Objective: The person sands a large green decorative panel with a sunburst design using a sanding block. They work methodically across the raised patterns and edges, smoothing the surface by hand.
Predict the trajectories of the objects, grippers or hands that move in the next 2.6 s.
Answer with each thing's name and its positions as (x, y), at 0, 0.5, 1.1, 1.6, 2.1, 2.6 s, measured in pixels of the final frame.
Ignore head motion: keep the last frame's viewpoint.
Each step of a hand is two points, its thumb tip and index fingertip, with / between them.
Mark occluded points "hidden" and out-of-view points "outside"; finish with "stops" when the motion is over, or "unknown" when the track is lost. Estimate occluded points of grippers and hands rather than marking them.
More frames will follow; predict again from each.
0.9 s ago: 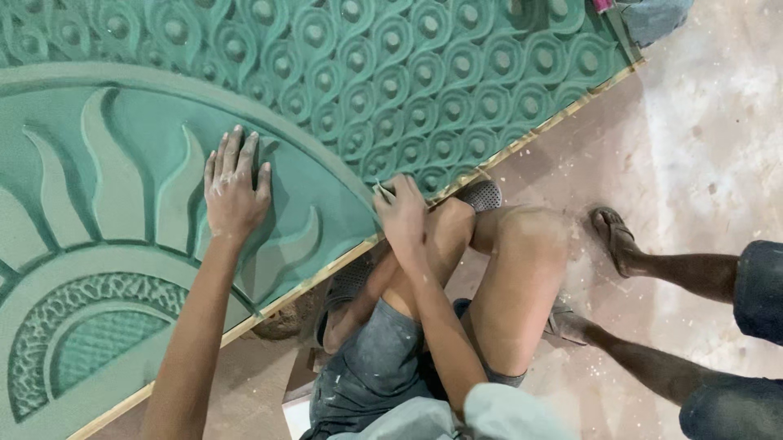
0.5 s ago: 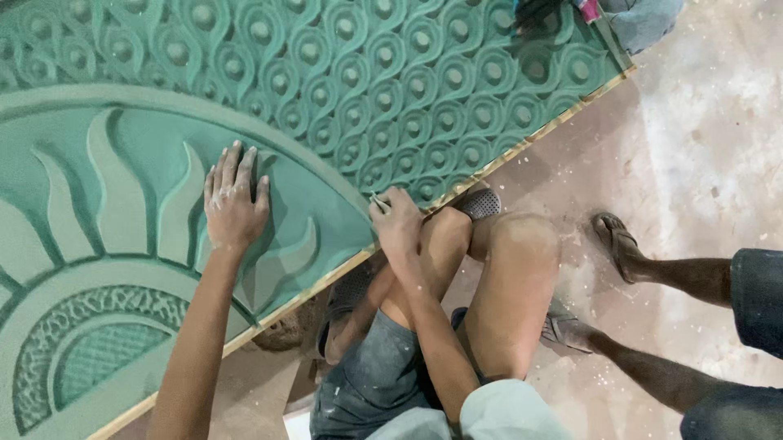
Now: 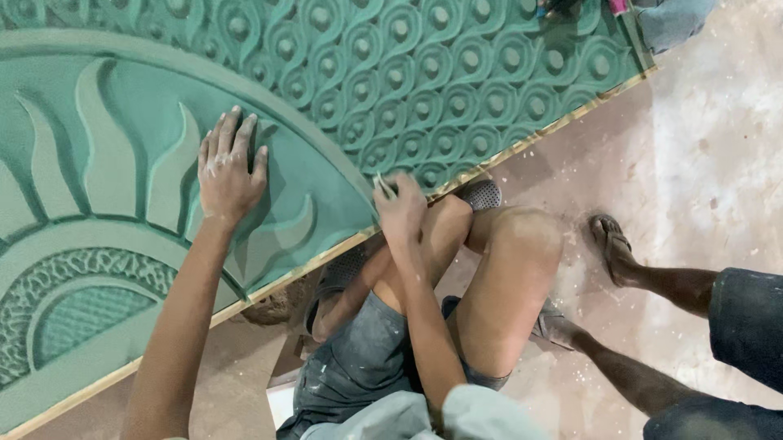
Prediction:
right hand: (377, 188)/(387, 186) (384, 182)/(394, 182) (388, 180)/(392, 171) (408, 206)/(380, 180) (409, 199)/(382, 179) (434, 181)/(421, 152)

